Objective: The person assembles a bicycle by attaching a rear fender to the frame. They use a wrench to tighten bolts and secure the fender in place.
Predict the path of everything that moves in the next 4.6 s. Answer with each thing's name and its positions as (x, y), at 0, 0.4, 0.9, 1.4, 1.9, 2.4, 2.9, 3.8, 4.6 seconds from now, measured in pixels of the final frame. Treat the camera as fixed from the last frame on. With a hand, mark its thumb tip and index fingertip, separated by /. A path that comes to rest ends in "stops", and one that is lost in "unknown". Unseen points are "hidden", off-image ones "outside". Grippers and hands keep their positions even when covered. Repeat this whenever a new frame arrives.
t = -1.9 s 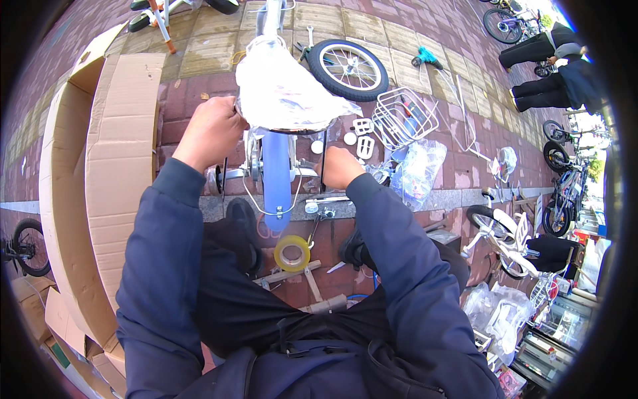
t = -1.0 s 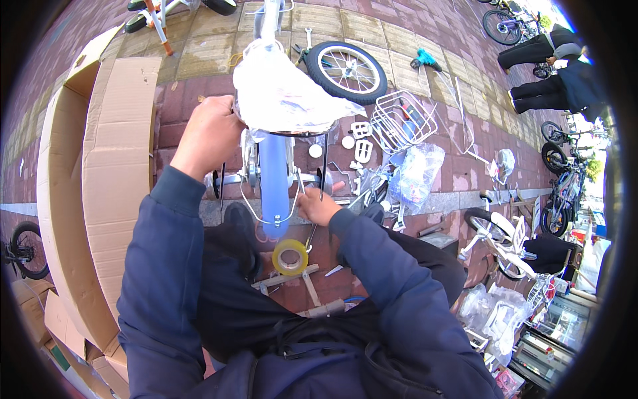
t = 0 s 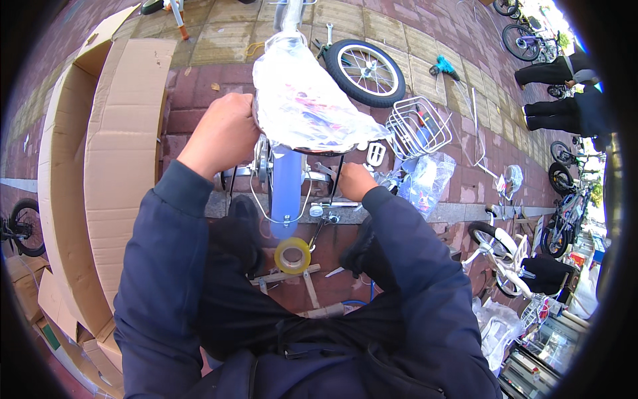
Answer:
plastic-wrapped rear seat rack: (302, 105) (301, 111) (298, 123) (299, 119) (300, 121) (301, 120) (300, 120) (293, 127) (299, 118)
left hand: (263, 119)/(263, 118) (261, 129)/(260, 127) (262, 142)/(257, 138) (261, 137)/(259, 132) (259, 138)/(258, 135) (261, 136)/(260, 133) (259, 137)/(259, 132) (258, 144)/(254, 141) (259, 140)/(259, 135)
right hand: (335, 179)/(338, 180) (329, 169)/(323, 158) (309, 137)/(308, 145) (312, 202)/(316, 197) (327, 196)/(328, 191) (332, 176)/(329, 174) (328, 180)/(328, 179) (316, 143)/(313, 141) (326, 187)/(326, 194)

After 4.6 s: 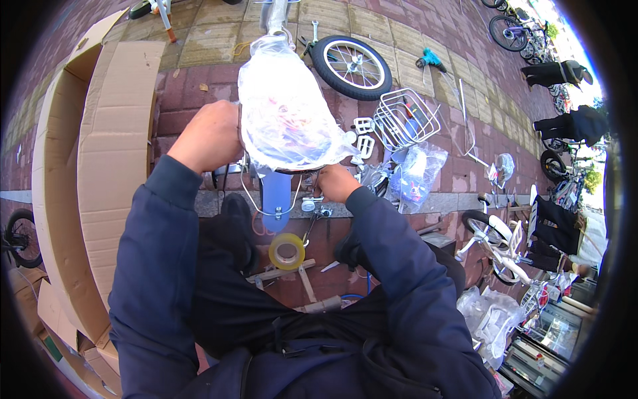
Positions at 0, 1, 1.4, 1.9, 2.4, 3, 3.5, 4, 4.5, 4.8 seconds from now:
plastic-wrapped rear seat rack: (286, 112) (282, 116) (284, 115) (282, 116) (275, 124) (275, 115) (278, 108) (271, 108) (263, 105) (263, 107)
black-handled screwdriver: hidden hidden hidden hidden hidden (367, 150) (343, 169) (330, 165) stops
left hand: (248, 134)/(247, 130) (251, 136)/(246, 132) (251, 136)/(248, 132) (252, 136)/(249, 131) (247, 141)/(243, 133) (246, 131)/(244, 127) (247, 127)/(241, 123) (242, 128)/(243, 122) (239, 127)/(236, 123) (238, 127)/(236, 123)
right hand: (316, 181)/(317, 188) (319, 154)/(320, 151) (314, 174)/(313, 173) (314, 187)/(313, 188) (337, 181)/(331, 189) (382, 151)/(379, 155) (367, 164)/(362, 165) (356, 152)/(346, 166) (346, 152)/(341, 159) (351, 149)/(346, 154)

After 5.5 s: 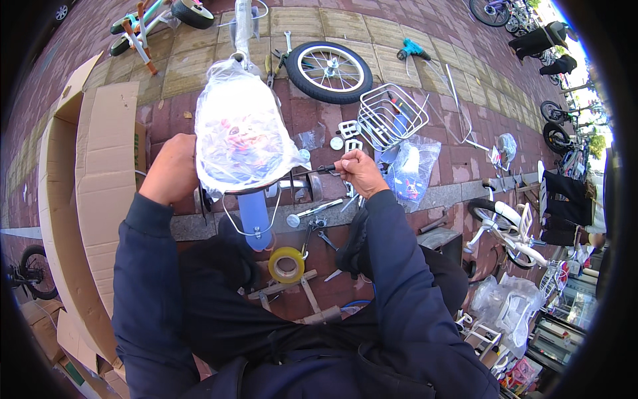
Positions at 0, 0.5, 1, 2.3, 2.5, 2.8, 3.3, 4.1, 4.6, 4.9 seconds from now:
black-handled screwdriver: (324, 171) (325, 172) (325, 174) (327, 167) (328, 170) (328, 170) (328, 170) (330, 168) (318, 207) (312, 212)
right hand: (342, 156)/(341, 160) (347, 158)/(341, 166) (344, 161)/(341, 173) (344, 155)/(340, 154) (339, 162)/(335, 161) (341, 162)/(338, 161) (345, 159)/(339, 160) (350, 160)/(346, 154) (299, 173)/(292, 170) (293, 176)/(289, 177)

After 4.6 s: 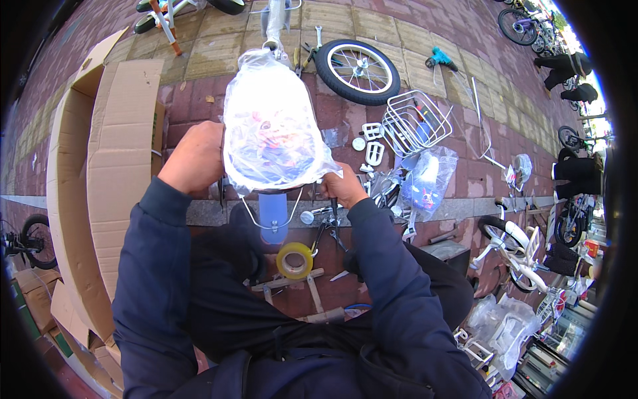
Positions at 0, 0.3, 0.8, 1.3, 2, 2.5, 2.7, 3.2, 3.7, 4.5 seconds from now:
plastic-wrapped rear seat rack: (271, 127) (270, 129) (263, 142) (261, 131) (257, 145) (240, 139) (253, 141) (263, 140) stops
black-handled screwdriver: (334, 206) (328, 210) (321, 236) (323, 235) (325, 232) hidden hidden hidden hidden hidden
left hand: (242, 150)/(236, 145) (241, 153)/(235, 149) (234, 159)/(233, 152) (231, 144)/(230, 136) (229, 165)/(224, 151) (210, 165)/(200, 157) (225, 214)/(216, 211) (280, 193)/(275, 191) (284, 167)/(286, 181) (284, 161)/(287, 177)
right hand: (320, 170)/(313, 166) (313, 172)/(308, 173) (305, 198)/(300, 198) (297, 201)/(299, 195) (307, 181)/(306, 181) (290, 175)/(285, 178) (288, 175)/(283, 178) (283, 176)/(276, 177) (283, 177)/(278, 178) (289, 172)/(284, 175)

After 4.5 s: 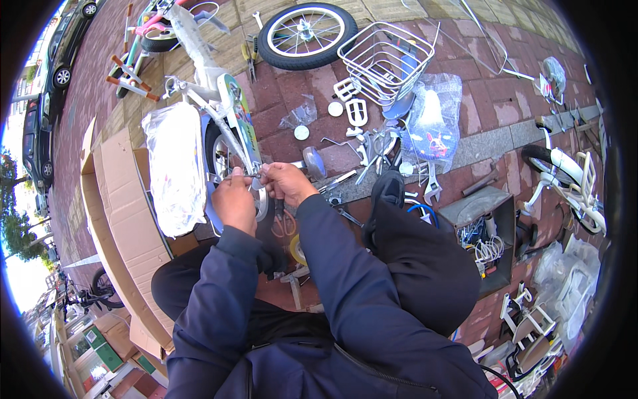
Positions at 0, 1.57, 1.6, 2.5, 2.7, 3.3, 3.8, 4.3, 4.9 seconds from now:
black-handled screwdriver: hidden (281, 209) (281, 210) hidden hidden hidden hidden (312, 217) (311, 187)
left hand: (235, 167)/(249, 179) (253, 197)/(249, 203) (252, 201)/(249, 206) (260, 208)/(257, 205) (259, 206)/(256, 205) (278, 210)/(269, 198) (271, 185)/(264, 170) (264, 176)/(265, 172) (265, 176)/(263, 179)
right hand: (261, 170)/(260, 173) (264, 171)/(261, 173) (265, 170)/(262, 173) (271, 166)/(266, 169) (269, 166)/(266, 168) (265, 167)/(264, 171) (267, 169)/(272, 173) (270, 170)/(271, 171) (291, 144)/(289, 139)

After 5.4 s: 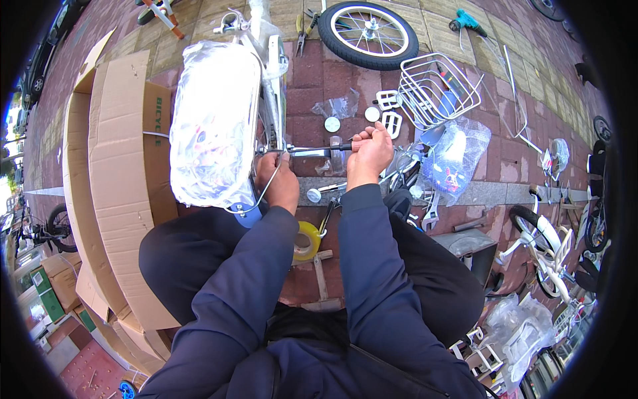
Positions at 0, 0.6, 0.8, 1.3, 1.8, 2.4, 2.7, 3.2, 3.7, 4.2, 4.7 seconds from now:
black-handled screwdriver: (334, 148) (335, 149) (335, 150) (337, 147) (337, 145) (339, 149) (338, 149) (339, 149) (344, 143) (356, 146) (358, 143)
left hand: (285, 155)/(281, 158) (285, 156)/(280, 158) (285, 155)/(281, 159) (287, 155)/(283, 157) (290, 152)/(286, 155) (290, 154)/(285, 154) (289, 156)/(284, 153) (299, 165)/(290, 155) (235, 229)/(239, 210) (187, 147)/(193, 142) (174, 156)/(179, 149)
right hand: (375, 130)/(376, 121) (376, 133)/(378, 125) (376, 134)/(378, 126) (364, 140)/(363, 138) (366, 125)/(360, 136) (367, 135)/(359, 143) (364, 137)/(359, 141) (367, 139)/(361, 146) (368, 130)/(364, 138) (379, 132)/(370, 143) (379, 130)/(371, 140)

